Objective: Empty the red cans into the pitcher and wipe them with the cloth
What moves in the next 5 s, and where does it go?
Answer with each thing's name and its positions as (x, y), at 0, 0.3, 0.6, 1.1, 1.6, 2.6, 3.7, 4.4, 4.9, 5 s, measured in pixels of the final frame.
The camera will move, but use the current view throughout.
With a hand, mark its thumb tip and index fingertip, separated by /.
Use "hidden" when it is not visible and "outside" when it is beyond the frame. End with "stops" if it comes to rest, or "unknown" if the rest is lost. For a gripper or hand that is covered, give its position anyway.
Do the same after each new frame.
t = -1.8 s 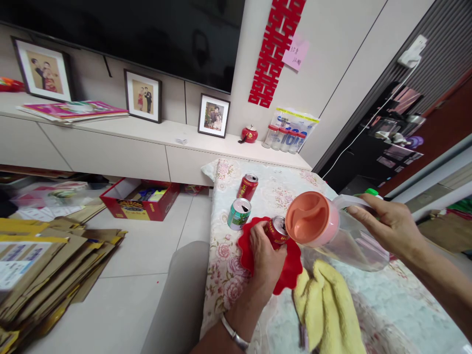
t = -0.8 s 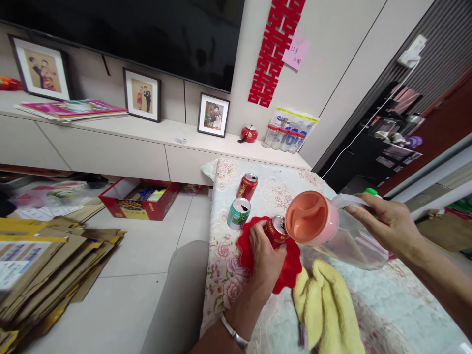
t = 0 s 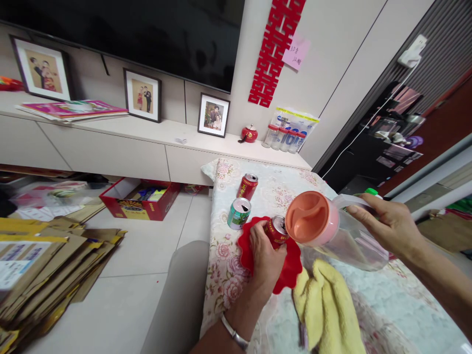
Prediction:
right hand: (347, 209)/(357, 217) (346, 208)/(357, 216) (346, 208)/(358, 218) (346, 209)/(359, 219) (347, 208)/(359, 218) (348, 210)/(362, 220) (347, 210)/(361, 221) (347, 208)/(363, 221) stops

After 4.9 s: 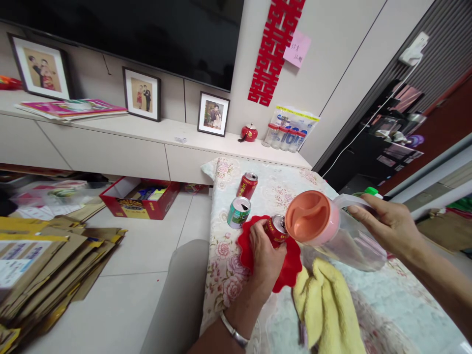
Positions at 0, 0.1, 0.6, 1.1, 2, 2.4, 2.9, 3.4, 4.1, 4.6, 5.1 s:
red drink can: (276, 231) (276, 231) (276, 232) (275, 231) (274, 232) (274, 232) (279, 235) (295, 247) (301, 252) (308, 258) (308, 255)
clear pitcher with orange lid: (339, 233) (338, 233) (336, 234) (339, 218) (331, 217) stops
yellow cloth: (327, 309) (327, 309) (327, 309) (327, 309) (327, 309) (327, 309) (320, 308) (341, 296) (335, 303) (351, 308) (331, 300)
left hand: (277, 243)/(270, 223) (277, 243)/(270, 223) (278, 241)/(270, 223) (277, 242)/(268, 223) (279, 241)/(268, 222) (278, 242)/(268, 222) (282, 243)/(273, 219) (306, 253)/(293, 228) (309, 258)/(299, 232) (317, 270)/(309, 239) unknown
right hand: (348, 208)/(365, 220) (349, 207)/(366, 221) (350, 210)/(367, 225) (377, 204)/(376, 218) (370, 218)/(360, 226) (361, 253)/(359, 249) (323, 283)/(314, 264) (341, 265)/(332, 243) (339, 275)/(326, 257) (346, 267)/(336, 249) (333, 248)/(320, 235)

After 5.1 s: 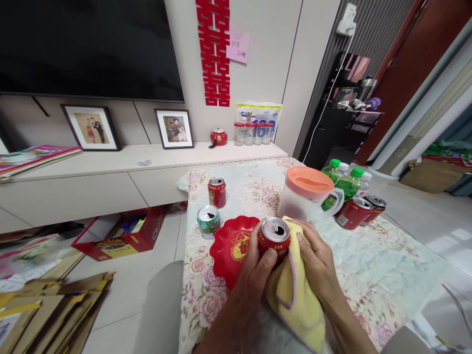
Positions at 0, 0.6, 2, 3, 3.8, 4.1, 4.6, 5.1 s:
red drink can: (274, 248) (273, 244) (275, 267) (259, 260) (263, 266) (255, 258) (267, 267) (261, 266)
yellow cloth: (296, 288) (291, 287) (311, 304) (290, 307) (298, 314) (287, 309) (308, 315) (293, 313)
right hand: (294, 233)/(284, 223) (294, 251)/(294, 224) (307, 255)/(292, 235) (288, 267)/(279, 243) (283, 240)/(267, 243) (283, 253)/(267, 243) (298, 261)/(290, 240) (282, 243)/(266, 241)

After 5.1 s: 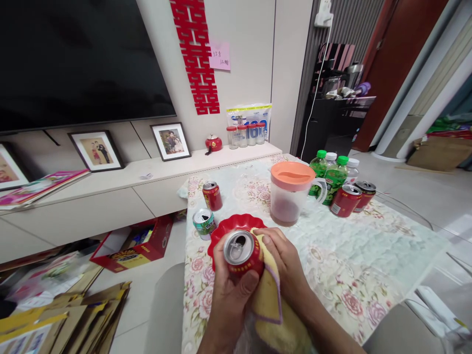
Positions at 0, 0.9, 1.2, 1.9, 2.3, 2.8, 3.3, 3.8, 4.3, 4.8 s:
red drink can: (244, 257) (263, 262) (256, 260) (257, 265) (238, 253) (247, 259) (259, 262) (243, 254) (247, 254) (243, 251)
yellow cloth: (274, 295) (287, 296) (279, 296) (281, 296) (271, 296) (272, 294) (282, 295) (267, 286) (274, 291) (270, 294)
left hand: (252, 269)/(229, 236) (257, 271)/(252, 241) (260, 271)/(244, 233) (268, 288)/(250, 241) (242, 265)/(224, 234) (260, 268)/(238, 242) (248, 268)/(244, 237) (246, 259)/(239, 239) (245, 265)/(239, 234) (247, 256)/(234, 236)
right hand: (265, 234)/(252, 235) (280, 232)/(268, 230) (279, 238)/(264, 230) (278, 237)/(262, 231) (263, 237)/(251, 235) (272, 254)/(260, 239) (279, 235)/(265, 232) (263, 259)/(258, 233) (271, 233)/(257, 230) (266, 245)/(254, 233)

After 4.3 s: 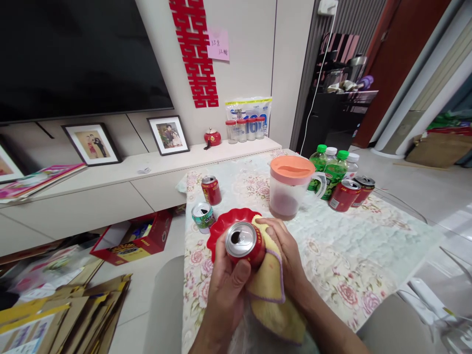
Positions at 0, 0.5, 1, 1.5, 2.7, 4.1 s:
red drink can: (246, 247) (241, 243) (251, 257) (233, 247) (244, 252) (236, 248)
left hand: (243, 257)/(238, 227) (246, 248)/(233, 229) (265, 266)/(245, 234) (242, 253)/(225, 231) (253, 260)/(234, 229) (225, 248)/(232, 221)
right hand: (269, 226)/(256, 223) (265, 238)/(252, 226) (275, 238)/(260, 227) (260, 234)/(248, 231) (265, 231)/(252, 227) (262, 237)/(254, 220)

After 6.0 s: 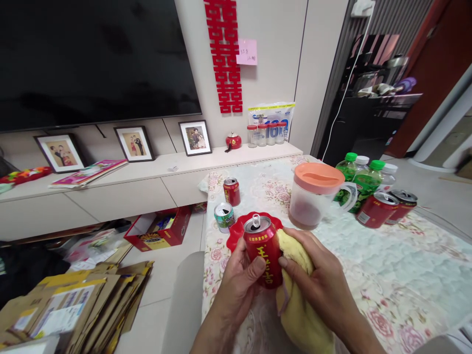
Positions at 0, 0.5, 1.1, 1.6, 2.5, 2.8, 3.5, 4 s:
red drink can: (263, 252) (264, 246) (259, 244) (273, 255) (274, 257) (260, 248) (269, 251) (259, 244)
yellow cloth: (299, 293) (301, 297) (294, 295) (306, 294) (305, 293) (290, 294) (298, 289) (285, 286)
left hand: (265, 257)/(261, 228) (247, 234)/(258, 221) (256, 241)/(249, 220) (268, 256)/(261, 227) (270, 268)/(260, 233) (257, 253)/(247, 229) (272, 261)/(256, 229) (265, 253)/(252, 226)
right hand: (282, 253)/(282, 233) (280, 251)/(280, 232) (285, 265)/(278, 239) (295, 241)/(288, 230) (297, 238)/(286, 233) (283, 240)/(272, 242) (294, 253)/(288, 230) (284, 263)/(282, 241)

